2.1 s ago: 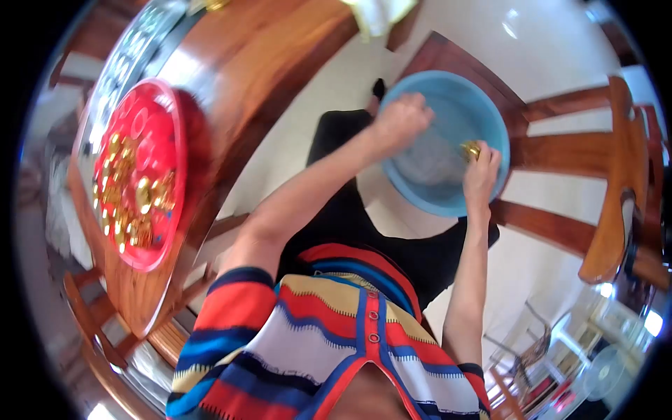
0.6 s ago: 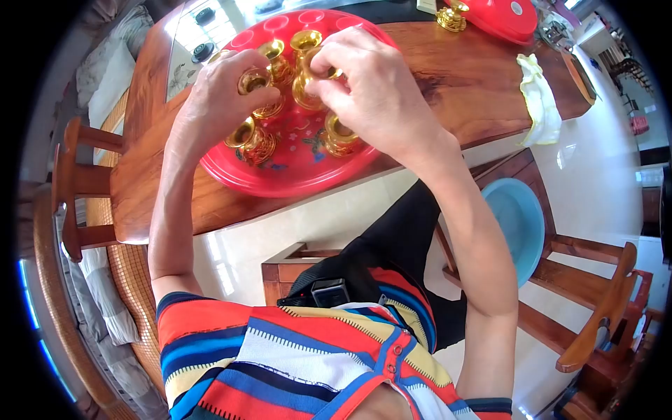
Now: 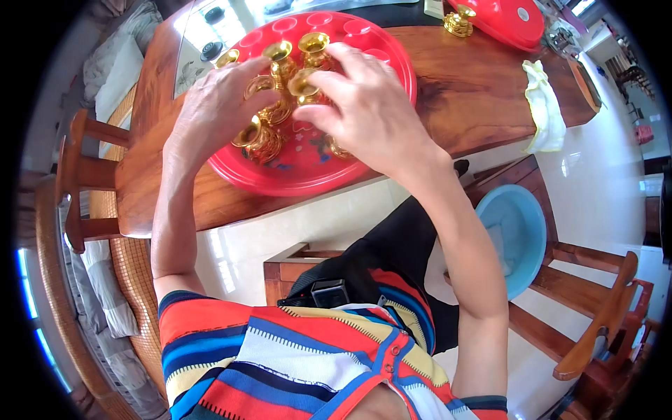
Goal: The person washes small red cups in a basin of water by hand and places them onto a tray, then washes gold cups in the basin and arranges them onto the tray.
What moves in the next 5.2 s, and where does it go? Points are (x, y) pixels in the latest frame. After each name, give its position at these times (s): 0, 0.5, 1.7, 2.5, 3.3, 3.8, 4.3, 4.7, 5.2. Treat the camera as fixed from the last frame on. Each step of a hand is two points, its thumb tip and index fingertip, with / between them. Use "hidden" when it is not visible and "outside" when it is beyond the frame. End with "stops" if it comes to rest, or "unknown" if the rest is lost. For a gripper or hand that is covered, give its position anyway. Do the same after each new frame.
small gold cup: (460, 22) (460, 22) (520, 240) (503, 230) (498, 240) (501, 227) (495, 228) (502, 220) (499, 230)
left hand: (272, 90)/(263, 63) (444, 20)/(440, 7) (527, 240)/(530, 230) (499, 237)/(500, 222) (496, 247)/(498, 230) (497, 233)/(502, 217) (500, 221)/(494, 213) (497, 227)/(500, 215) (500, 220)/(495, 223)
right hand: (308, 109)/(328, 84) (488, 98)/(486, 98) (523, 240)/(536, 234) (514, 224)/(515, 228) (511, 239)/(509, 244) (508, 230)/(506, 234) (508, 235)/(514, 229) (502, 229)/(504, 228) (500, 239)/(503, 236)

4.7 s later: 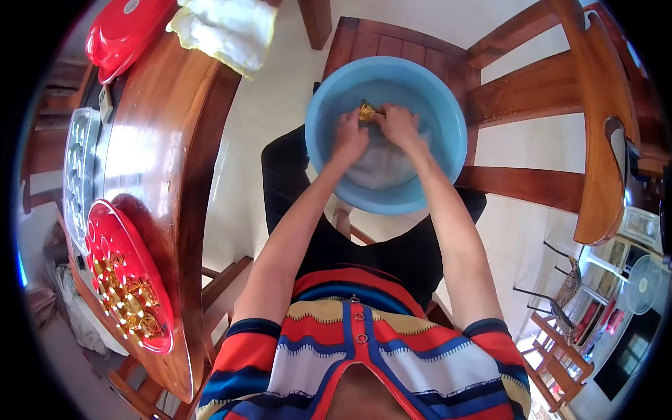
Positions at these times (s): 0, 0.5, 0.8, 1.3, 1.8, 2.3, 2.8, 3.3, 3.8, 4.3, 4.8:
small gold cup: (368, 112) (372, 125) (386, 112) (376, 118) (372, 124) (383, 117) (396, 91) (378, 110) (375, 141) (370, 133) (391, 132)
left hand: (366, 128)/(358, 111) (361, 118)/(363, 124) (368, 130)/(363, 117) (367, 133)/(362, 113) (366, 125)/(364, 117) (365, 124)/(366, 117) (345, 139)/(348, 128) (341, 137)/(345, 120) (353, 147)/(354, 124) (369, 158)/(360, 139) (366, 155)/(361, 132)
right hand: (376, 121)/(379, 115) (378, 136)/(381, 126) (391, 118)/(387, 106) (380, 114)/(382, 103) (380, 130)/(373, 116) (388, 123)/(389, 107) (398, 98)/(403, 80) (388, 118)/(390, 109) (372, 146)/(378, 125) (362, 144)/(376, 116) (396, 135)/(386, 117)

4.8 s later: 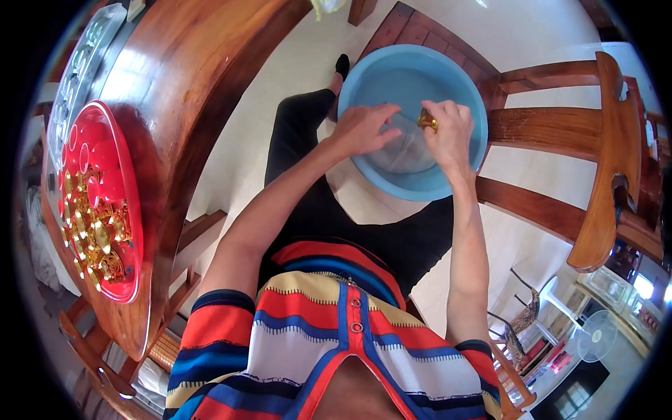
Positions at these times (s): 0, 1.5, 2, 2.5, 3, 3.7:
small gold cup: (427, 120) (420, 111) (407, 125) (404, 120) (455, 87) (427, 122)
left hand: (397, 133)/(398, 111) (385, 112)/(391, 95) (380, 101)/(388, 86) (384, 111)/(392, 95) stops
right hand: (431, 125)/(428, 104) (423, 121)/(420, 101) (417, 129)/(411, 114) (411, 128)/(410, 106) (461, 85)/(478, 68) (428, 124)/(439, 108)

